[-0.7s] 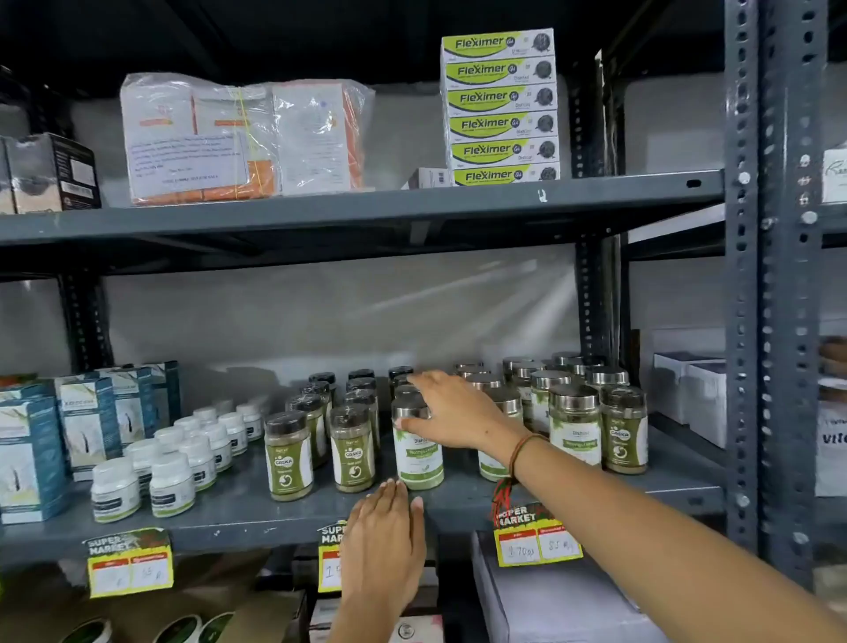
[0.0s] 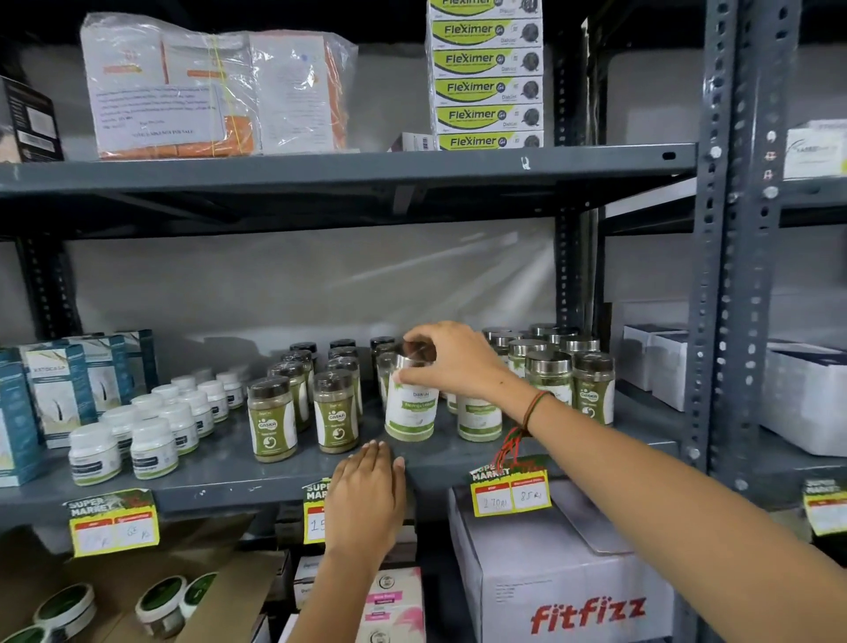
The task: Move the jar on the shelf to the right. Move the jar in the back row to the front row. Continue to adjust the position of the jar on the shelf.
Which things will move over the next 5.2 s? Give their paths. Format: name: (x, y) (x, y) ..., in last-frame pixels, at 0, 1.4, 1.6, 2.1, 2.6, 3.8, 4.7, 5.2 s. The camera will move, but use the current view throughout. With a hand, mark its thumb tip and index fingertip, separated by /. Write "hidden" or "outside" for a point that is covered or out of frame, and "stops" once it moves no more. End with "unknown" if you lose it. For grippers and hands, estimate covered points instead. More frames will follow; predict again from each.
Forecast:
silver-lidded jar with white and green label: (412, 398) (637, 397) (637, 396) (637, 396) (637, 396) (637, 396) (638, 398) (622, 391)
dark-lidded jar with olive green label: (594, 390) (594, 390) (594, 390) (594, 390) (544, 297) (403, 403) stops
right hand: (391, 376)/(403, 345) (607, 376)/(631, 348) (583, 339)/(592, 311) (580, 384)/(575, 349) (532, 308)/(525, 265) (392, 396)/(387, 344) (606, 364)/(631, 353) (599, 374)/(601, 346)

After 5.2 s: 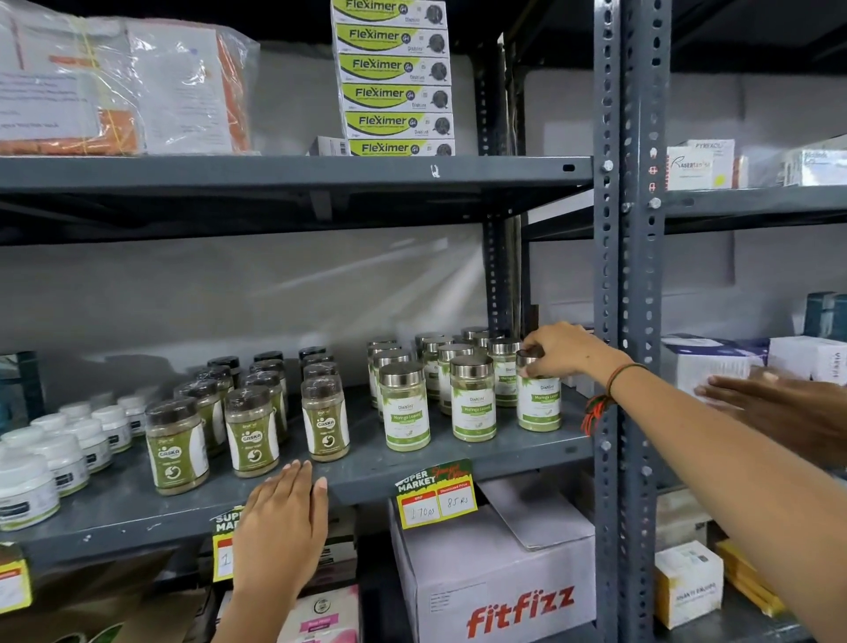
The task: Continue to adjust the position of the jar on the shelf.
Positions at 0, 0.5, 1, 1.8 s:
right hand: (519, 375)/(522, 348) (486, 352)/(500, 332) (457, 384)/(463, 356) (302, 407)/(308, 370)

